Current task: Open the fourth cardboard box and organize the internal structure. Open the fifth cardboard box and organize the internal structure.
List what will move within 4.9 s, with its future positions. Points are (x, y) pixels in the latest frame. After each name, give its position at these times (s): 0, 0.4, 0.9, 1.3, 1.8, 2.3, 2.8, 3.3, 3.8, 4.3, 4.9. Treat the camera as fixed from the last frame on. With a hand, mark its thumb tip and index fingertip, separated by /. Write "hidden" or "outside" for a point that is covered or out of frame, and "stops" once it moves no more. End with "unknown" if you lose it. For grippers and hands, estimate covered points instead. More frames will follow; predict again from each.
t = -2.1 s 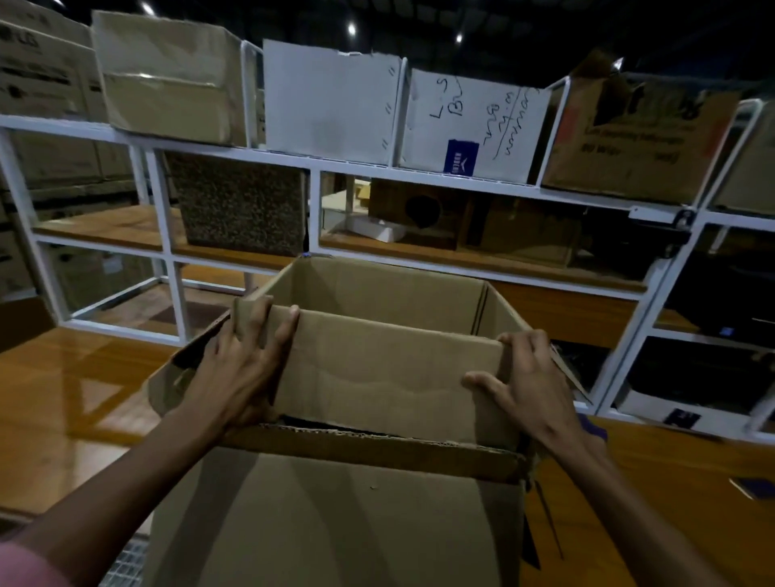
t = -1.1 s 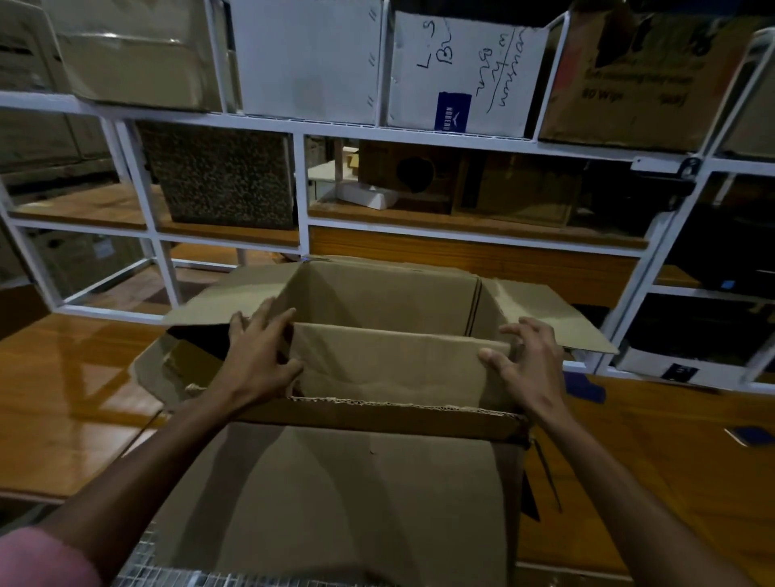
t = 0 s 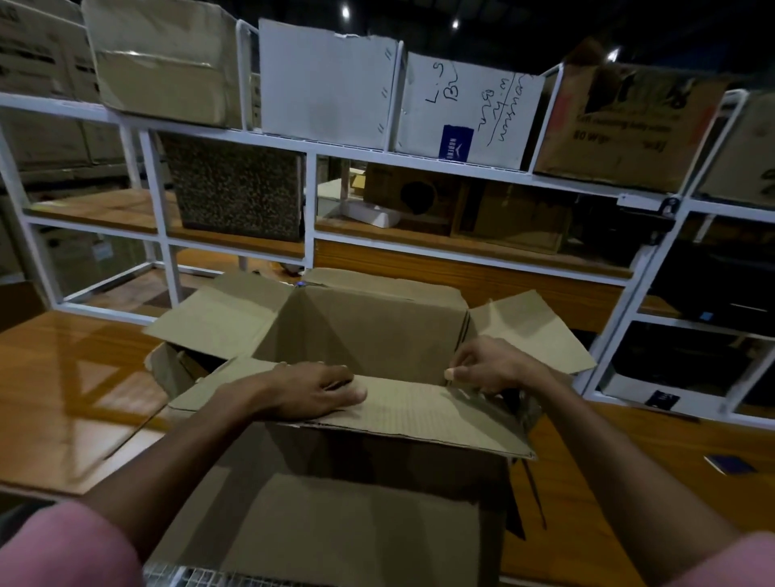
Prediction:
large plain brown cardboard box: (363, 363) (360, 369) (351, 370) (413, 350) stops
left hand: (373, 393)/(356, 388) (344, 371)/(333, 387) (380, 363)/(376, 361) (579, 414)/(581, 373) (742, 475)/(740, 422) outside outside outside outside outside outside
right hand: (446, 369)/(453, 372) (445, 350)/(449, 348) (469, 365)/(467, 356) (616, 408)/(623, 391) outside outside outside outside outside outside outside

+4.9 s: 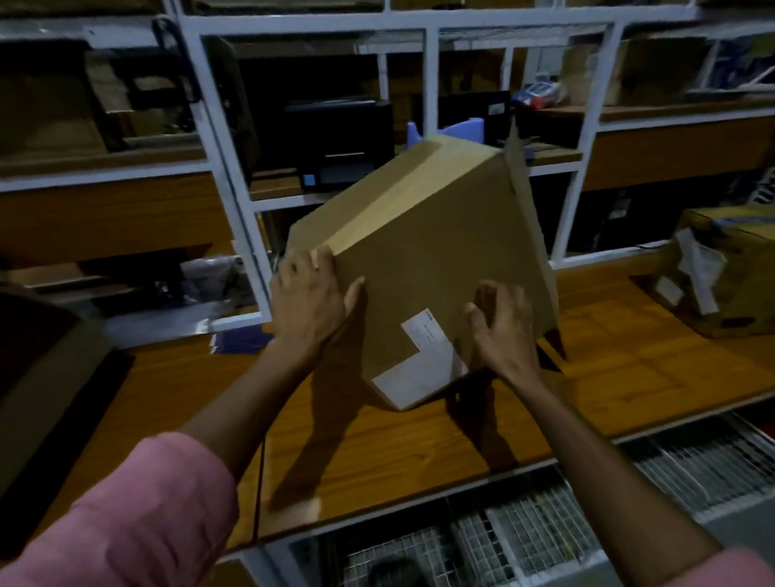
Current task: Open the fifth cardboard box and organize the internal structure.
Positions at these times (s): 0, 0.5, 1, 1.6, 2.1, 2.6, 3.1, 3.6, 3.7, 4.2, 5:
brown cardboard box with white labels: (424, 272) (290, 328) (217, 336) outside outside outside outside outside outside outside outside
left hand: (360, 276)/(322, 259) (213, 255)/(139, 226) (140, 278)/(113, 274) outside outside outside outside outside outside/(5, 348) (42, 300)/(71, 307) (14, 320)/(32, 291)
right hand: (469, 304)/(482, 283) (415, 277)/(423, 260) (308, 264)/(337, 246) (211, 292)/(237, 308) (141, 278)/(165, 314) (213, 281)/(220, 265) (99, 246)/(121, 241) outside/(17, 316) outside/(34, 348) (54, 361)/(35, 362) (115, 371)/(97, 366)

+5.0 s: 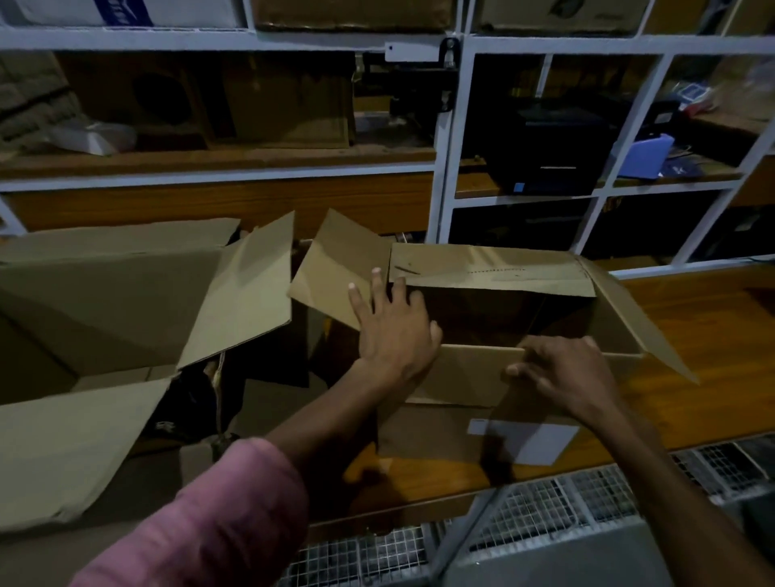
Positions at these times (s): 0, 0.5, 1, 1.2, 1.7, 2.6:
brown cardboard box with white labels: (484, 351) (500, 344) (491, 335) (485, 341) (493, 346) (507, 353)
left hand: (435, 319)/(415, 293) (410, 316)/(413, 302) (420, 318)/(410, 285) (405, 311)/(405, 282) (404, 300)/(407, 280) (458, 430)/(429, 341)
right hand: (514, 365)/(516, 362) (517, 326)/(526, 357) (450, 262)/(464, 208) (452, 267)/(460, 231) (471, 266)/(470, 241) (579, 400)/(611, 330)

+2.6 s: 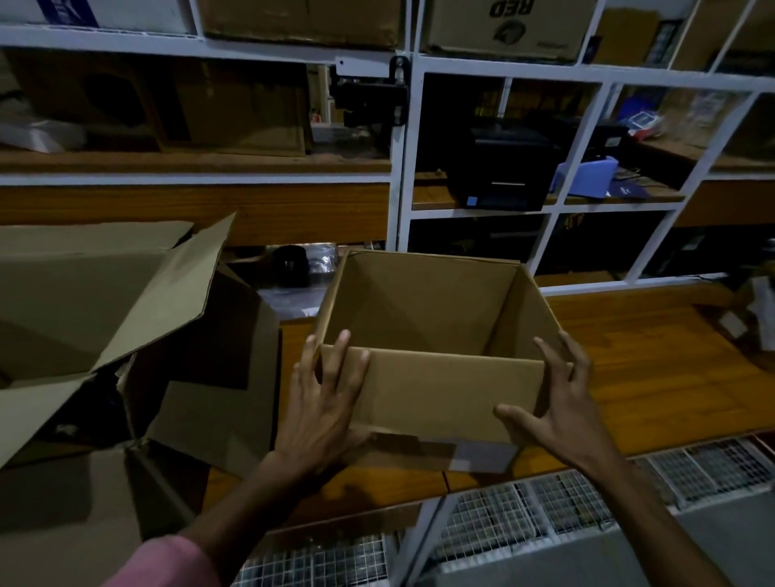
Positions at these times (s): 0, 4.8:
brown cardboard box with white labels: (436, 361) (120, 189)
right hand: (500, 407)/(535, 340) outside

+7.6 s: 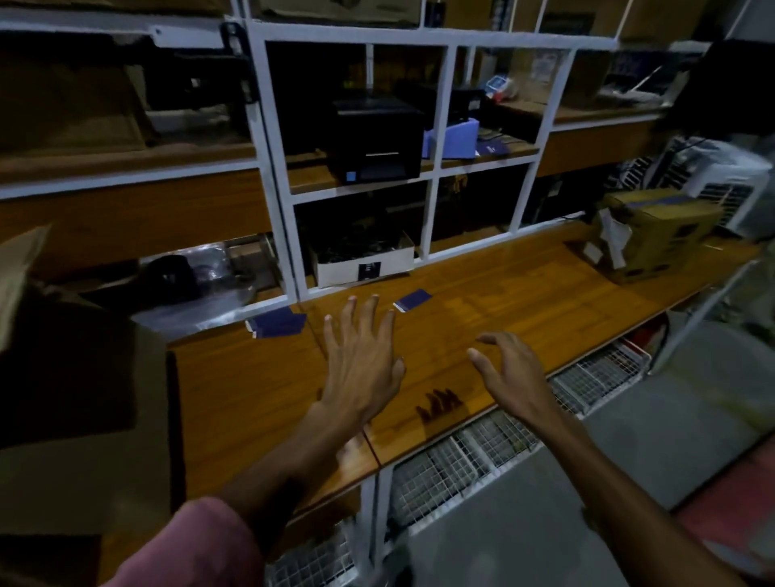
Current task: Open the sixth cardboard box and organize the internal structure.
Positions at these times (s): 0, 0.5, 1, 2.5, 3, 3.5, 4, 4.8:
small yellow printed cardboard box: (654, 234) (654, 234) (654, 234) (651, 215) (627, 226) (604, 228) (570, 251) (430, 309)
left hand: (402, 356)/(389, 306) (458, 320)/(448, 283) (537, 289)/(527, 255) (603, 244)/(592, 222) (623, 217)/(608, 202) (576, 219)/(543, 208) (534, 244)/(513, 233) (382, 301)/(346, 301)
right hand: (470, 348)/(475, 340) (495, 308)/(503, 295) (580, 272)/(584, 265) (601, 259)/(598, 254) (620, 242)/(615, 239) (616, 236)/(611, 234) (587, 233)/(586, 221) (443, 284)/(431, 265)

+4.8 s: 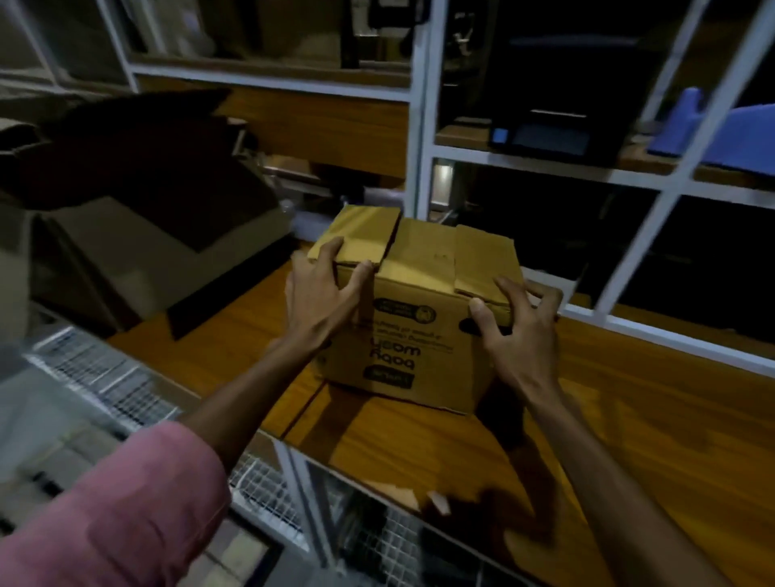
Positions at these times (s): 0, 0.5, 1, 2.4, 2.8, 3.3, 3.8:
small yellow printed cardboard box: (412, 309) (314, 266) (265, 248) (238, 232) (196, 210) (182, 204) (214, 220)
left hand: (363, 260)/(338, 239) (270, 228)/(255, 231) (281, 228)/(279, 219) (253, 242)/(275, 224) (239, 216)/(268, 198) (207, 211)/(201, 218) (229, 228)/(239, 229)
right hand: (478, 301)/(499, 277) (359, 265)/(385, 248) (321, 260)/(361, 248) (367, 285)/(374, 287) (255, 236)/(288, 235) (229, 248)/(292, 251) (289, 229)/(332, 253)

